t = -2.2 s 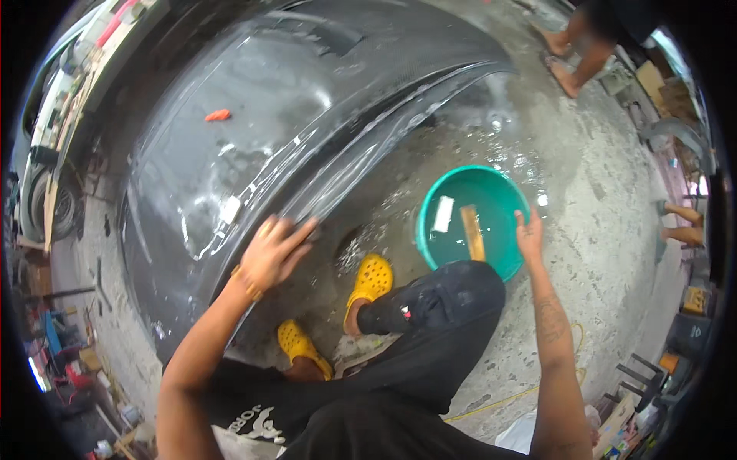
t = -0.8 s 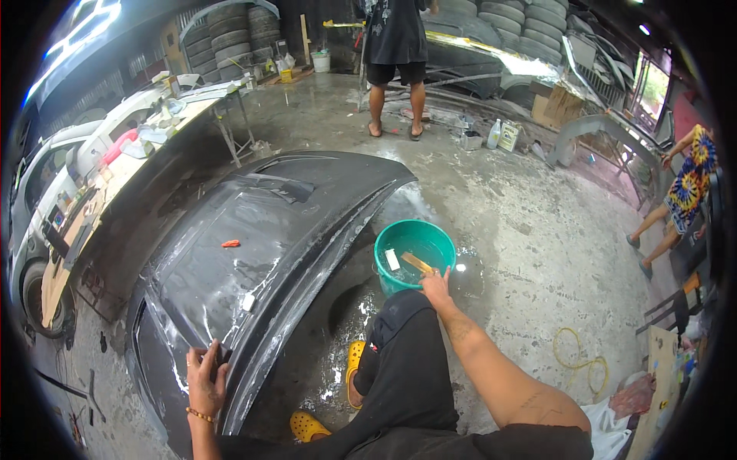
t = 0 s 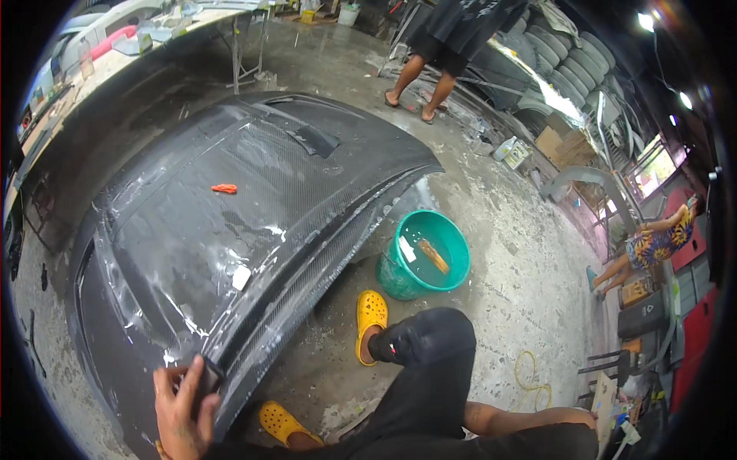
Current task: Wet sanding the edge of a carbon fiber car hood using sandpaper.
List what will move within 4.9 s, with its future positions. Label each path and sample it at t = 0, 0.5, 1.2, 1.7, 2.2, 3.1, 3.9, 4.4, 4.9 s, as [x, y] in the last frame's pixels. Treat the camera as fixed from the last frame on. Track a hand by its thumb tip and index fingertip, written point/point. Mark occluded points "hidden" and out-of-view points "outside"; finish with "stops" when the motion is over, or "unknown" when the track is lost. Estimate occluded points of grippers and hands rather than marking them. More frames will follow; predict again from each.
black sandpaper sheet: [205, 381] [197, 360] [199, 359] [272, 286] [247, 308] [289, 327] [260, 316] [270, 317] [279, 305]
brown wooden sanding block: [211, 378] [203, 361] [204, 355] [276, 284] [249, 305] [296, 346] [283, 356] [277, 365] [286, 354]
left hand: [212, 404]/[198, 361] [199, 382]/[191, 347] [210, 372]/[189, 339] [286, 301]/[277, 268] [258, 313]/[239, 291] [282, 323]/[283, 309] [236, 332]/[260, 321] [257, 332]/[249, 314] [262, 325]/[252, 306]
right hand: [463, 386]/[465, 374] [478, 389]/[475, 380] [389, 334]/[383, 329] [460, 241]/[456, 236] [289, 302]/[271, 277] [297, 312]/[281, 298] [269, 297]/[268, 289] [267, 293]/[263, 284] [290, 280]/[287, 273]

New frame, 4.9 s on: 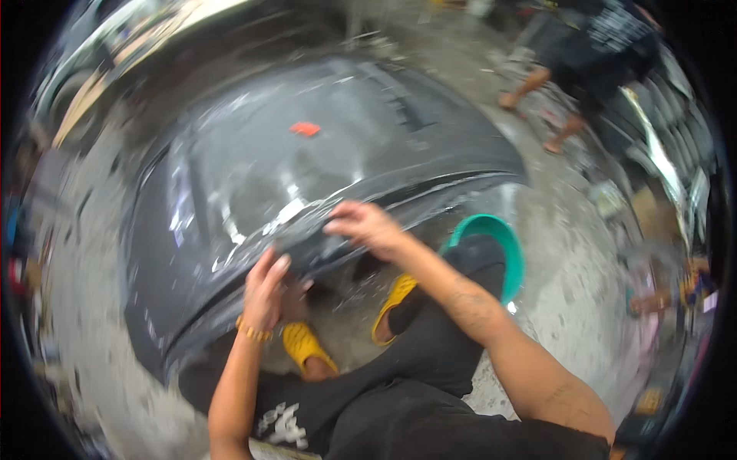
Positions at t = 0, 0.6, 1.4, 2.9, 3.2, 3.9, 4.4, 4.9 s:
black sandpaper sheet: [309, 246] [317, 256] [318, 265] [306, 256] [301, 271] [307, 270] [329, 248] [418, 216]
brown wooden sanding block: [295, 293] [303, 288] [310, 301] [296, 297] [296, 275] [307, 283] [336, 244] hidden
left hand: [283, 258]/[285, 239] [285, 259]/[296, 239] [285, 263]/[306, 254] [279, 252]/[301, 247] [288, 259]/[293, 244] [283, 262]/[300, 253] [335, 261]/[336, 230] [416, 233]/[437, 217]
right hand: [328, 227]/[329, 220] [341, 241]/[343, 232] [327, 256]/[312, 238] [330, 252]/[328, 243] [322, 278]/[324, 270] [320, 263]/[324, 261] [383, 230]/[386, 205] [499, 249]/[510, 242]

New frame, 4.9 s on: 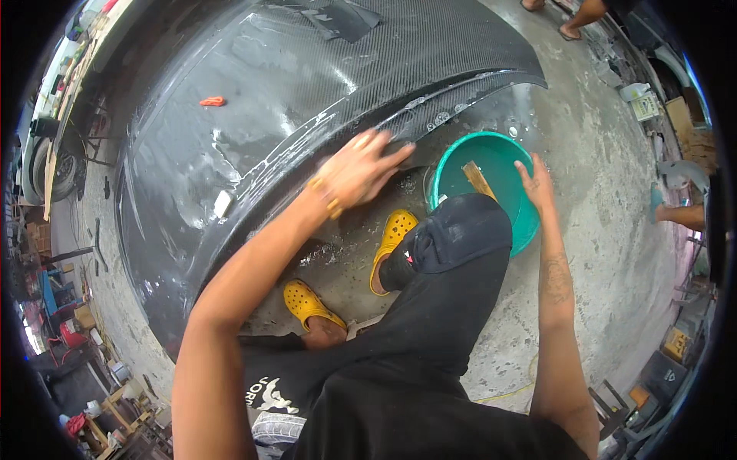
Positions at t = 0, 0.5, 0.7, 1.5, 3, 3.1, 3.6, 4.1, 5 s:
black sandpaper sheet: [389, 149] [318, 199] [428, 114] [392, 148] [414, 105] [405, 111] [381, 136] [338, 176] [257, 257]
left hand: [392, 170]/[415, 147] [320, 222]/[343, 196] [430, 132]/[450, 110] [401, 169]/[420, 141] [421, 121]/[429, 94] [406, 129]/[418, 105] [394, 150]/[397, 122] [351, 196]/[342, 164] [263, 264]/[252, 245]
right hand: [515, 164]/[528, 153] [511, 156]/[520, 149] [508, 149]/[514, 141] [522, 159]/[523, 156] [511, 148]/[516, 143] [507, 148]/[511, 143] [517, 147]/[517, 144] [529, 142]/[530, 138] [535, 145]/[538, 142]

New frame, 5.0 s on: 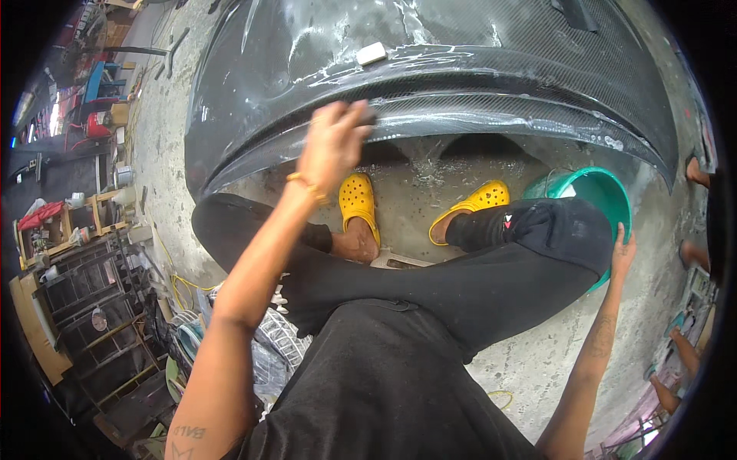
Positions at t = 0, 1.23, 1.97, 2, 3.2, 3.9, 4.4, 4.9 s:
black sandpaper sheet: [360, 117] [384, 106] [521, 94] [499, 95] [492, 95] [440, 92] [422, 115] [556, 115]
brown wooden sanding block: [366, 117] [391, 105] hidden hidden hidden [449, 94] [426, 118] hidden
left hand: [361, 127]/[365, 103] [394, 118]/[402, 95] [509, 108]/[521, 92] [497, 108]/[510, 92] [488, 103]/[505, 87] [439, 106]/[454, 87] [405, 129]/[435, 111] [548, 127]/[569, 110]
right hand: [622, 223]/[624, 223] [616, 224]/[616, 227] [609, 223]/[610, 223] [610, 226]/[610, 226] [608, 227]/[609, 228] [607, 217]/[610, 217] stops

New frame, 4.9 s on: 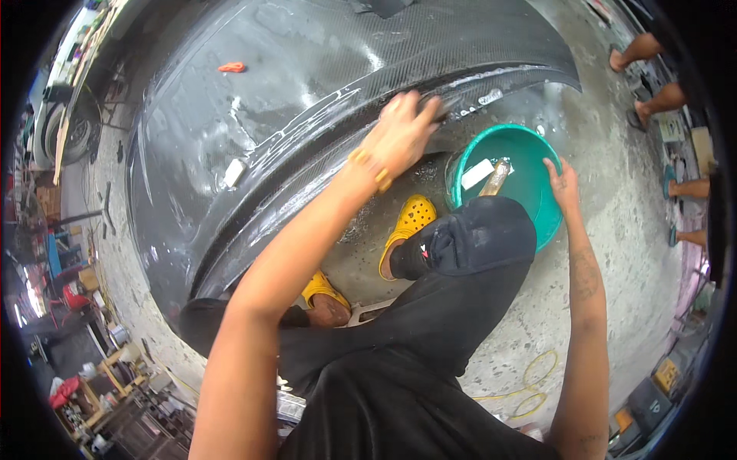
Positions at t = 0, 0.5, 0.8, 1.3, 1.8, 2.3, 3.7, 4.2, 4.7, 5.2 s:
black sandpaper sheet: [428, 112] [406, 122] [367, 138] [235, 232] [184, 213] [175, 234] [179, 225] [177, 226] [177, 221] [176, 220]
brown wooden sanding block: hidden hidden hidden [238, 228] [185, 207] [175, 227] [179, 218] [177, 220] [177, 214] [177, 214]
small white soap bar: [234, 172] [234, 172] [234, 172] [234, 172] [234, 172] [234, 172] [275, 201] [289, 214] [353, 152] [388, 129]
left hand: [429, 128]/[437, 98] [410, 137]/[409, 116] [375, 150]/[369, 130] [240, 238]/[233, 223] [189, 219]/[179, 203] [180, 236]/[168, 221] [184, 230]/[172, 210] stops
right hand: [546, 160]/[550, 155] [555, 160]/[556, 158] [554, 152]/[556, 151] [538, 150]/[547, 142] [528, 84]/[524, 103] [299, 262]/[277, 226] [303, 176]/[302, 151] [333, 190]/[330, 176] [379, 129]/[390, 118] [408, 108]/[417, 102]

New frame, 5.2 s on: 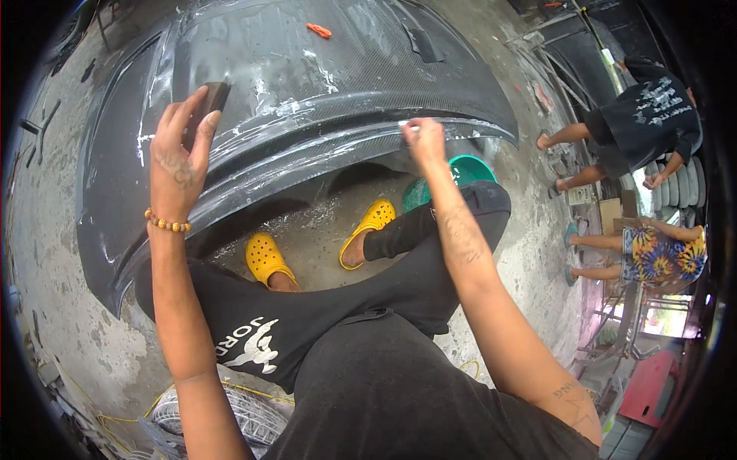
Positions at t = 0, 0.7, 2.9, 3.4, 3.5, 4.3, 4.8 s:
black sandpaper sheet: [208, 105] [200, 116] [222, 127] [382, 121] [386, 106] [376, 86] [326, 112]
brown wooden sanding block: [215, 98] [207, 107] [228, 124] [377, 136] [382, 126] [329, 136] [330, 147]
small white soap bar: [408, 127] [326, 145] [386, 78] stops
left hand: [212, 114]/[205, 90] [206, 123]/[197, 99] [224, 132]/[222, 109] [382, 104]/[387, 99] [377, 92]/[390, 93] [317, 114]/[332, 111] [301, 108]/[314, 103]
right hand: [402, 126]/[408, 124] [323, 152]/[330, 146] [478, 185]/[473, 187] [489, 150]/[477, 153] [456, 112]/[440, 123] [392, 95]/[389, 84] [352, 115]/[347, 112]

